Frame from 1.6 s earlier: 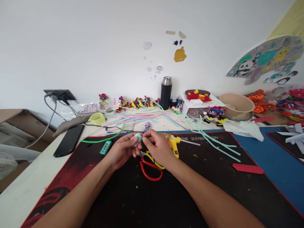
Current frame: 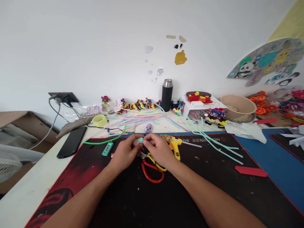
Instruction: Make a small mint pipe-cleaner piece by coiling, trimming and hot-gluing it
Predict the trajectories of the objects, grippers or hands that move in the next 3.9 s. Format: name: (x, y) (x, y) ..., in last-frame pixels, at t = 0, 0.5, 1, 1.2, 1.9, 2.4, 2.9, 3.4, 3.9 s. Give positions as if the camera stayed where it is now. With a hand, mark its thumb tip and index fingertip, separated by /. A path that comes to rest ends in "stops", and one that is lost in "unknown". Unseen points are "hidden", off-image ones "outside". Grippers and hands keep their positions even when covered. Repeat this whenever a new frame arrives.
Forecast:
small mint pipe-cleaner coil: (141, 140) (141, 140) (139, 141) (139, 140) (139, 139) (134, 136) (139, 136) (139, 139) (139, 140)
left hand: (145, 146)/(146, 138) (144, 145)/(146, 137) (143, 144)/(144, 138) (143, 143)/(143, 135) (142, 142)/(142, 136) (140, 138)/(138, 135) (141, 139)/(145, 133) (140, 136)/(146, 136) (143, 139)/(147, 137)
right hand: (143, 141)/(144, 143) (142, 141)/(147, 142) (140, 141)/(146, 144) (140, 140)/(145, 144) (140, 140)/(144, 140) (140, 138)/(137, 142) (140, 139)/(142, 146) stops

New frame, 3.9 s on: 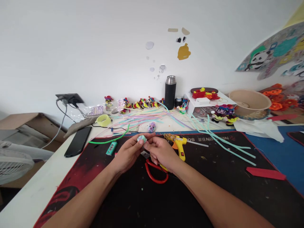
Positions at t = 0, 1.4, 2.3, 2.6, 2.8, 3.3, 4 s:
left hand: (146, 139)/(150, 136) (140, 134)/(143, 131) (145, 140)/(145, 136) (145, 139)/(145, 130) (146, 139)/(146, 136) (143, 137)/(146, 129) (149, 144)/(144, 138)
right hand: (141, 141)/(146, 147) (145, 135)/(145, 140) (143, 145)/(147, 144) (142, 143)/(148, 142) (142, 142)/(149, 141) (146, 136)/(147, 137) (147, 133)/(150, 140)

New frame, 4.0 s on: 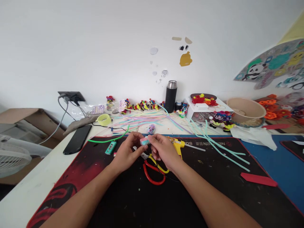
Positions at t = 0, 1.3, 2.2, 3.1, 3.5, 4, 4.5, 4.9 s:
small mint pipe-cleaner coil: (145, 141) (143, 142) (140, 145) (139, 147) (141, 145) (144, 140) stops
left hand: (148, 146)/(143, 140) (86, 133)/(81, 130) (90, 134)/(81, 134) (78, 130)/(80, 132) (127, 127)/(130, 127) (141, 141)/(145, 136) (146, 142)/(144, 139) (145, 141)/(143, 138)
right hand: (147, 135)/(149, 142) (145, 137)/(147, 142) (142, 142)/(144, 146) (141, 143)/(144, 147) (143, 140)/(145, 144) (146, 136)/(148, 140) stops

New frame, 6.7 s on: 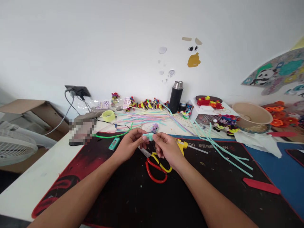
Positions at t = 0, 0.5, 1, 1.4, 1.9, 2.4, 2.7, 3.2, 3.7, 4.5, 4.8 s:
right hand: (152, 134)/(153, 140) (154, 132)/(153, 136) (149, 137)/(150, 143) (150, 137)/(151, 145) (152, 134)/(152, 141) (151, 136)/(151, 141) (150, 135)/(150, 141) (148, 137)/(151, 141) (150, 137)/(154, 135) (147, 141)/(148, 138) (148, 139)/(151, 138)

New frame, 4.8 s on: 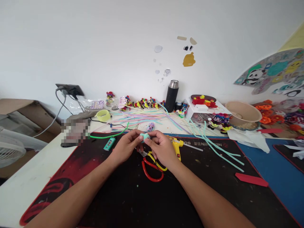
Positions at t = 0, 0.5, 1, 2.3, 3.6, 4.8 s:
small mint pipe-cleaner coil: (145, 136) (146, 139) (144, 138) (143, 140) stops
left hand: (147, 136)/(146, 137) (147, 138)/(150, 136) (146, 138)/(147, 136) (147, 140)/(147, 137) (146, 140)/(148, 137) (146, 149)/(152, 136)
right hand: (144, 138)/(147, 137) (144, 143)/(145, 140) (143, 141)/(143, 138) (148, 142)/(148, 144) (147, 139)/(147, 141) (146, 143)/(146, 144)

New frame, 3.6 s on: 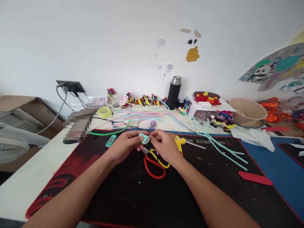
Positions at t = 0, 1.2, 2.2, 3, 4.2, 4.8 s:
left hand: (148, 138)/(150, 135) (148, 146)/(153, 134) (146, 146)/(151, 138) (146, 142)/(149, 132) stops
right hand: (149, 136)/(149, 139) (148, 141)/(148, 141) (147, 142)/(147, 141) (147, 141)/(146, 141) (148, 143)/(149, 145) (147, 140)/(149, 142)

